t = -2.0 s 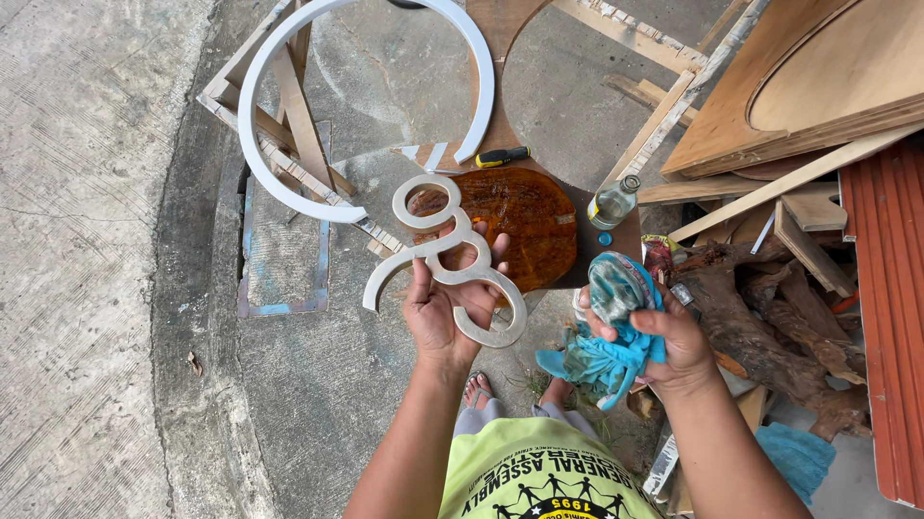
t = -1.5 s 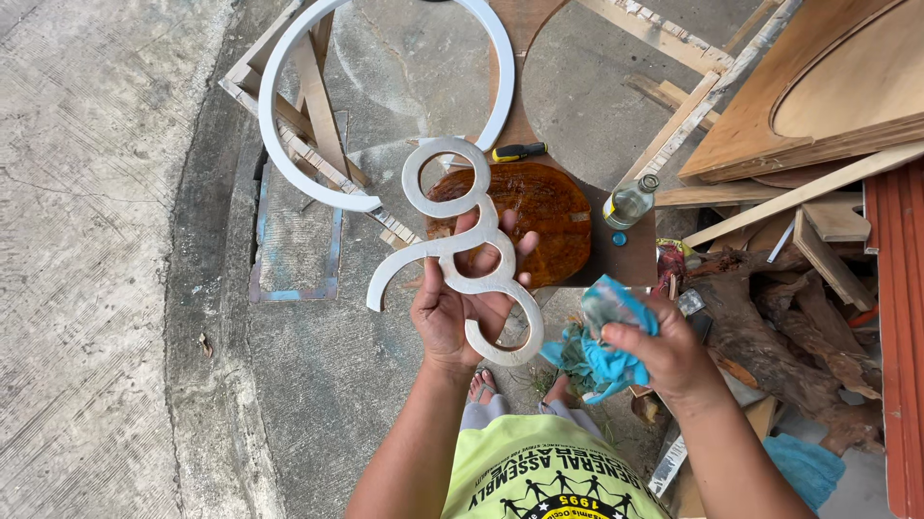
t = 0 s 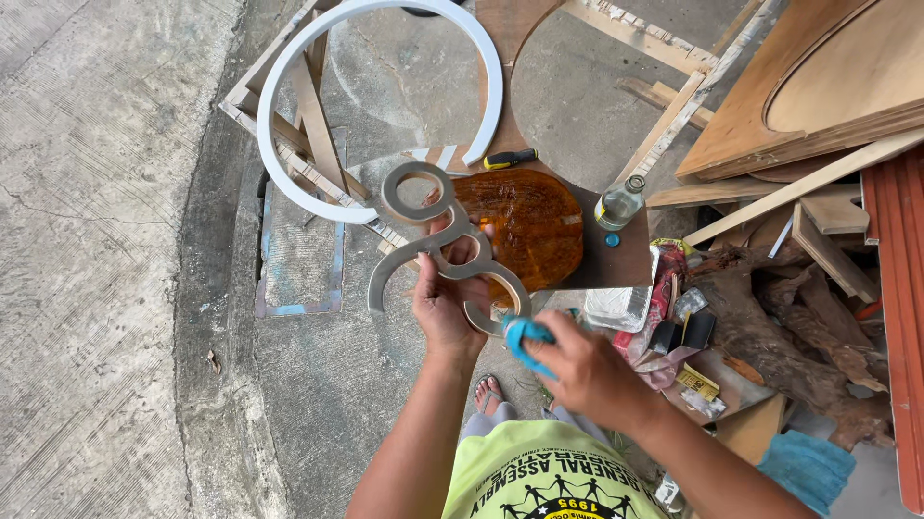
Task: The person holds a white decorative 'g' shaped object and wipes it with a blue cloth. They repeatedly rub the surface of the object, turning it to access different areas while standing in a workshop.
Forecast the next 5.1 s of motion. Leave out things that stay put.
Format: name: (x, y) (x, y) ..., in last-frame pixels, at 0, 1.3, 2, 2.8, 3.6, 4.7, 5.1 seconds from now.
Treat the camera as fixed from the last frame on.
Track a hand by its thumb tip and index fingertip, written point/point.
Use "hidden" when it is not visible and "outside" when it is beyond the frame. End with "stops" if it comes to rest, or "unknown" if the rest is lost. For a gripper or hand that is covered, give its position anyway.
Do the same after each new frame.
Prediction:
white looped g-shaped letter cutout: (450, 242) (439, 243) (440, 240) (445, 242) (433, 244) (452, 259) (470, 282)
stained blue wiping cloth: (528, 343) (533, 332) (578, 345) (565, 322) (550, 339) (601, 338) (626, 333)
left hand: (420, 252)/(444, 215) (411, 264)/(415, 222) (403, 256)/(419, 213) (411, 259)/(425, 215) (410, 268)/(406, 222) (427, 273)/(449, 234) (442, 289)/(500, 264)
right hand: (539, 350)/(526, 335) (543, 337)/(532, 334) (600, 325)/(588, 313) (545, 343)/(540, 338) (533, 361)/(522, 361) (627, 304)/(591, 290) (657, 293)/(624, 271)

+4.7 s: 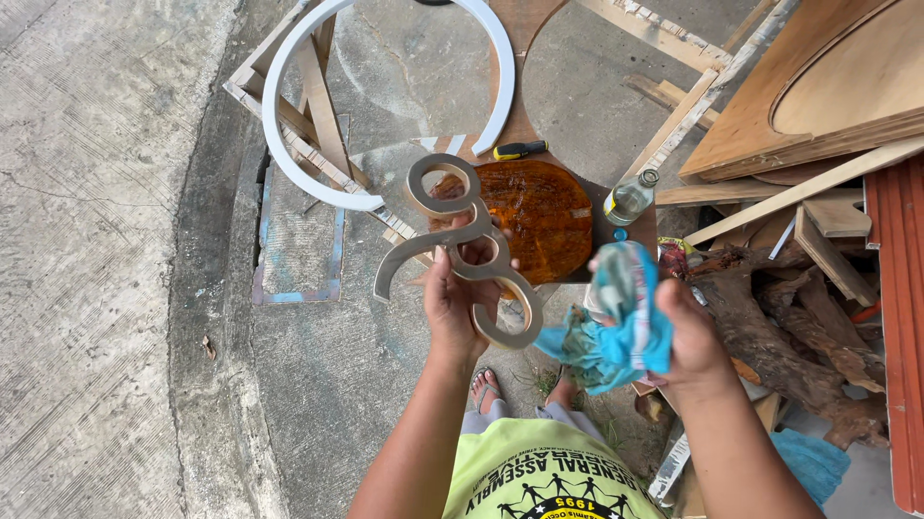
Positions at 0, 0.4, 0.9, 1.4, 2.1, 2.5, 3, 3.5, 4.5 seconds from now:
white looped g-shaped letter cutout: (463, 244) (484, 266) (498, 277) (559, 290) (584, 306) (539, 260) (527, 257) (574, 284) (504, 271)
stained blue wiping cloth: (615, 324) (637, 323) (648, 316) (731, 346) (745, 322) (685, 339) (671, 356) (733, 338) (653, 196)
left hand: (439, 256)/(461, 218) (456, 271)/(515, 248) (478, 280)/(535, 257) (538, 292)/(609, 269) (571, 315)/(637, 304) (528, 276)/(586, 243) (506, 271)/(565, 238) (554, 288)/(621, 285) (489, 279)/(537, 255)
right hand: (643, 291)/(607, 277) (670, 283)/(637, 260) (731, 336)/(713, 337) (806, 346)/(802, 299) (823, 334)/(808, 304) (726, 357)/(729, 338) (715, 395)/(697, 358) (804, 362)/(751, 300) (637, 196)/(649, 185)

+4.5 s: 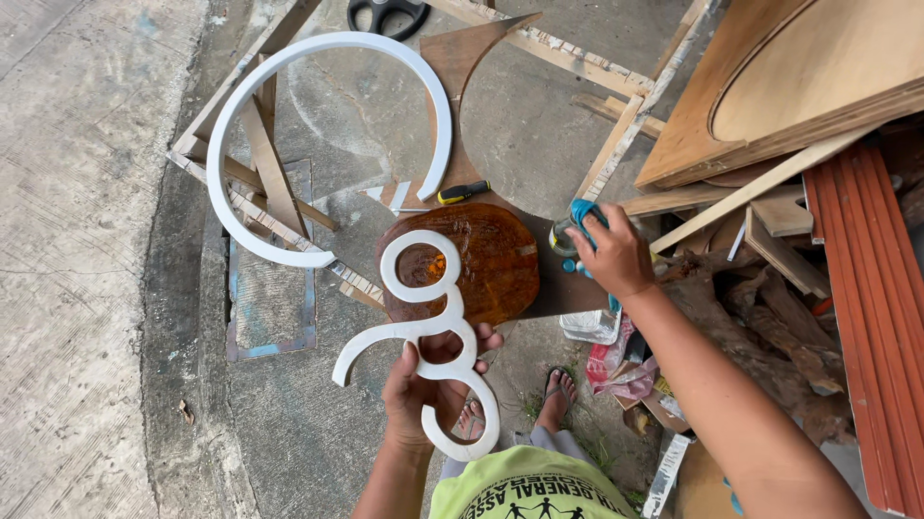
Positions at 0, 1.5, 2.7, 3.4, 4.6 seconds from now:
white looped g-shaped letter cutout: (430, 336) (436, 279) (442, 319) (430, 301) (375, 284)
stained blue wiping cloth: (585, 231) (654, 265) (595, 243) (644, 268) (497, 371)
clear glass bottle with yellow label: (566, 236) (643, 229) (569, 232) (561, 235) (561, 235)
left hand: (413, 348)/(464, 313) (416, 286)/(459, 253) (383, 328)/(454, 279) (390, 300)/(449, 264) (408, 286)/(361, 243)
right hand: (570, 232)/(580, 220) (676, 200)/(700, 215) (581, 225)/(595, 210) (655, 221)/(652, 229) (515, 369)/(495, 353)

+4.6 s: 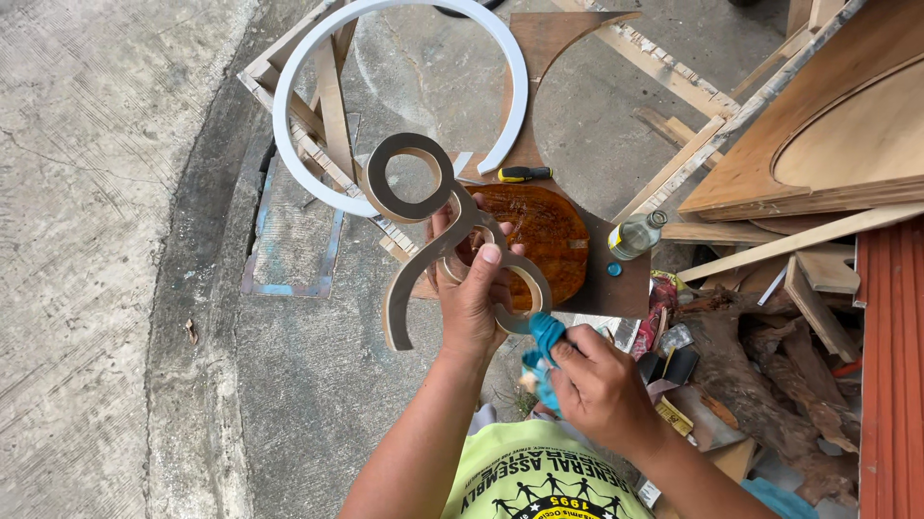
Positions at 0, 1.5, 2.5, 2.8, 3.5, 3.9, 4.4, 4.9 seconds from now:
white looped g-shaped letter cutout: (456, 239) (426, 263) (456, 257) (443, 241) (435, 263) (410, 262) (412, 258) (431, 253)
stained blue wiping cloth: (546, 353) (544, 380) (545, 340) (538, 345) (495, 335) (496, 356) (526, 354) (546, 346)
left hand: (494, 246)/(447, 196) (423, 302)/(436, 213) (457, 278)/(479, 214) (452, 256)/(458, 203) (444, 271)/(429, 220) (418, 268)/(401, 221) (400, 264)/(381, 225) (408, 248)/(436, 213)
right hand: (563, 354)/(548, 334) (560, 366)/(548, 353) (549, 336)/(532, 336) (553, 351)/(534, 339) (508, 361)/(496, 350) (508, 357)/(489, 342) (541, 339)/(528, 329) (568, 321)/(552, 308)

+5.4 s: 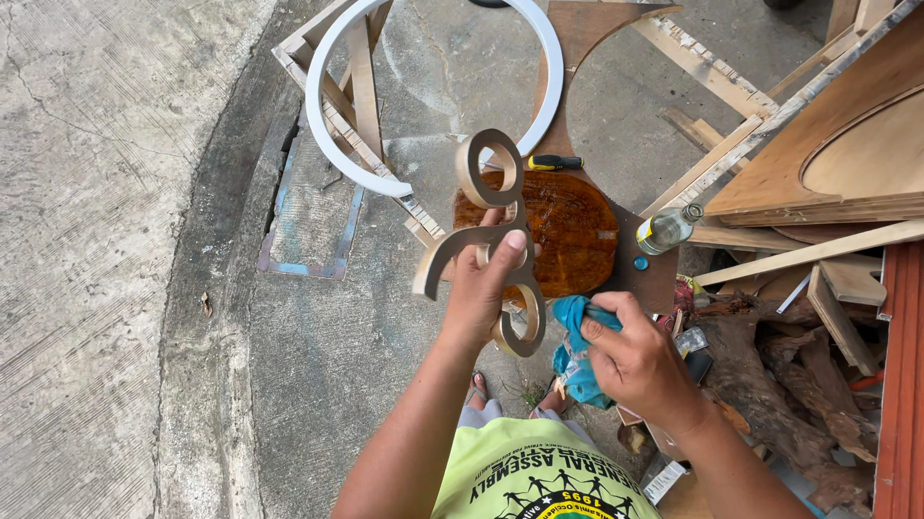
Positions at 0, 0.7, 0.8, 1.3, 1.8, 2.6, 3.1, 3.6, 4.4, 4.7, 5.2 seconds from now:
white looped g-shaped letter cutout: (491, 242) (474, 238) (462, 236) (475, 256) (458, 249) (485, 268) (486, 265) (487, 267) (503, 272) (507, 275) (512, 290)
stained blue wiping cloth: (580, 346) (563, 343) (565, 361) (566, 361) (577, 363) (555, 373) (555, 363) (536, 359) (517, 338) (523, 321) (542, 297)
left hand: (515, 235)/(504, 200) (502, 230)/(486, 201) (483, 227)/(466, 198) (469, 260)/(489, 250) (406, 231)/(455, 215) (455, 249)/(468, 224) (455, 251)/(463, 218) (456, 257)/(464, 214) (475, 277)/(485, 217) (479, 288)/(488, 219) (503, 314)/(505, 224)
right hand: (599, 334)/(581, 320) (575, 358)/(557, 353) (572, 365)/(545, 356) (576, 334)/(560, 322) (584, 331)/(574, 322) (564, 346)/(549, 338) (563, 331)/(566, 369) (550, 342)/(535, 329) (529, 335)/(513, 321) (530, 337)/(513, 321) (546, 309)/(534, 293)

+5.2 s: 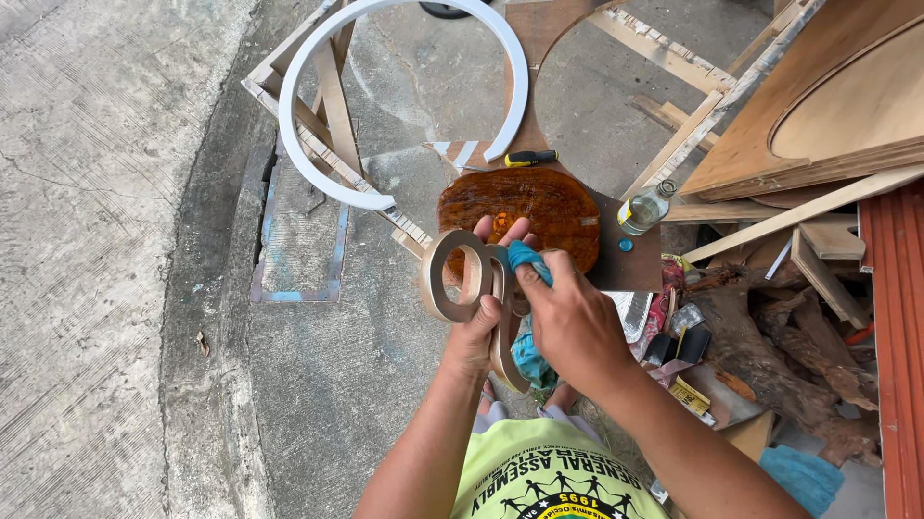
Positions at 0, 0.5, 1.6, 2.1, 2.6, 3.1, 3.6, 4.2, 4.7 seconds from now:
white looped g-shaped letter cutout: (497, 280) (500, 270) (483, 258) (485, 260) (456, 254) (453, 251) (458, 245) (437, 235) (424, 233)
stained blue wiping cloth: (528, 285) (523, 267) (499, 339) (497, 344) (511, 334) (491, 347) (492, 314) (500, 311) (499, 345)
left hand: (490, 303)/(483, 218) (482, 292)/(486, 214) (450, 254)/(464, 210) (447, 250)/(461, 214) (397, 243)/(429, 233) (397, 252)/(429, 242) (399, 247)/(433, 240) (400, 236)/(400, 217) (387, 227)/(425, 208)
right hand: (534, 296)/(520, 282) (530, 301)/(515, 293) (524, 359)/(490, 335) (519, 365)/(490, 342) (529, 347)/(509, 332) (503, 348)/(484, 324) (505, 332)/(480, 299) (503, 335)/(490, 295) (501, 341)/(497, 310)

